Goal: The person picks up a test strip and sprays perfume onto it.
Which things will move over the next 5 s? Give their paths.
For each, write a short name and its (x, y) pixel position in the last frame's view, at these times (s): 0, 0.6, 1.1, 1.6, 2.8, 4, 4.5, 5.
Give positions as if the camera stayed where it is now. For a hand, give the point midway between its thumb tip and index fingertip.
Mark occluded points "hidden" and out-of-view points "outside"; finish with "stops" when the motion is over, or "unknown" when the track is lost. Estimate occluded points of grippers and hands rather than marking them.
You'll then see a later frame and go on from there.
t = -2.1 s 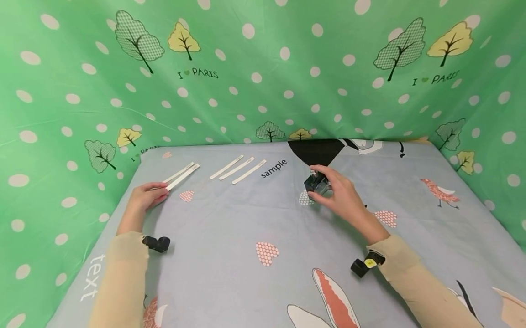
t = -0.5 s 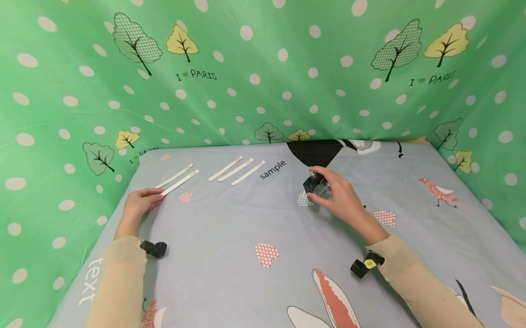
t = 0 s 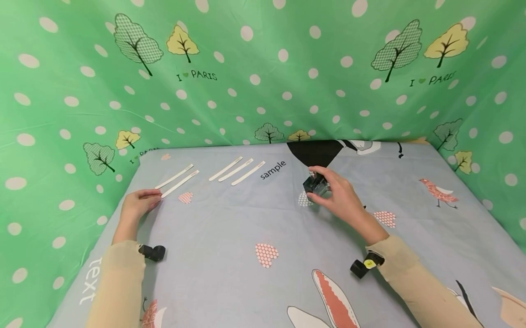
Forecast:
dark glass perfume bottle: (316, 185) (316, 185) (316, 185) (315, 185) (313, 186) (310, 181) stops
white paper test strip: (226, 169) (226, 169) (226, 169) (226, 169) (226, 169) (241, 160) (250, 161) (254, 161)
left hand: (155, 196) (161, 190) (170, 185) (184, 180) (205, 180) (217, 172) (226, 172) (229, 173)
right hand: (308, 182) (308, 182) (307, 182) (306, 181) (304, 183) (302, 179) (298, 177) (298, 176)

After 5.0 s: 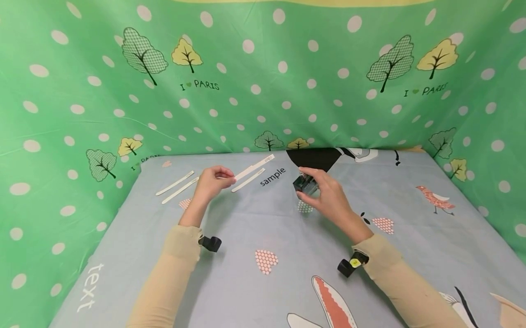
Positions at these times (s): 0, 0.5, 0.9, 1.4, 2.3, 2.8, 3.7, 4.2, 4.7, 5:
dark glass perfume bottle: (306, 185) (308, 186) (310, 188) (313, 188) stops
white paper test strip: (254, 167) (251, 167) (243, 167) (231, 170) (206, 179) (193, 192) (181, 203) stops
left hand: (230, 178) (228, 178) (221, 178) (208, 180) (185, 193) (170, 203) (172, 198) (204, 185) (215, 186) (214, 187)
right hand: (297, 182) (299, 182) (301, 184) (305, 184) stops

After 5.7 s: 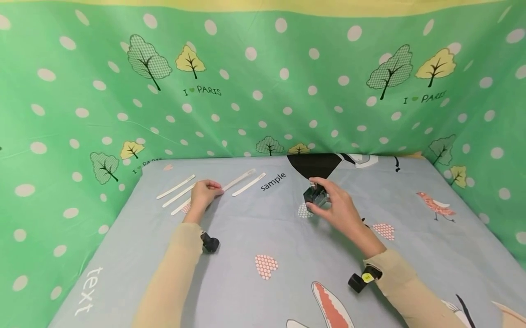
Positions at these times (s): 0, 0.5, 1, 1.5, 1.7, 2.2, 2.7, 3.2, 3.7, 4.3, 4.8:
dark glass perfume bottle: (316, 195) (311, 194) (307, 192) (304, 192) (303, 192) (303, 193) (306, 193) stops
white paper test strip: (239, 179) (241, 176) (251, 176) (257, 180) (258, 180) (260, 180) (255, 181) (230, 188) (200, 200) (197, 203) (190, 208)
left hand: (217, 190) (220, 189) (229, 191) (234, 194) (235, 195) (237, 195) (231, 195) (208, 202) (182, 216) (177, 210) (193, 196)
right hand: (307, 192) (303, 191) (298, 189) (295, 189) (294, 190) (294, 191) (297, 190) stops

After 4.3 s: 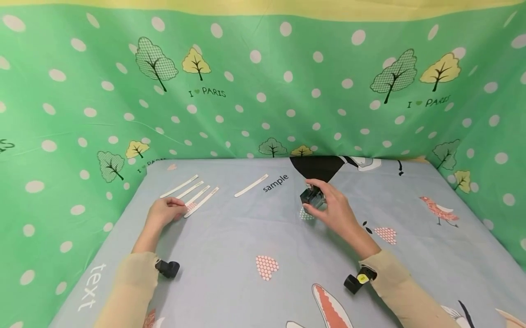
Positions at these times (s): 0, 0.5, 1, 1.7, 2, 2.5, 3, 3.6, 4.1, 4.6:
white paper test strip: (251, 186) (251, 186) (251, 186) (251, 184) (251, 181) (258, 178) (265, 177) (267, 181) (267, 182) (260, 182)
left hand: (180, 210) (197, 196) (223, 190) (233, 194) (233, 194) (239, 190) (244, 190) (245, 195) (245, 195) (239, 196)

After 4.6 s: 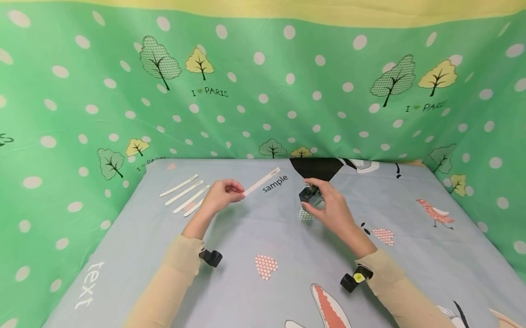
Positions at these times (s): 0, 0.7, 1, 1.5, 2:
white paper test strip: (261, 181) (243, 187) (237, 190) (230, 191) (223, 196)
left hand: (240, 195) (222, 201) (216, 203) (210, 205) (203, 210)

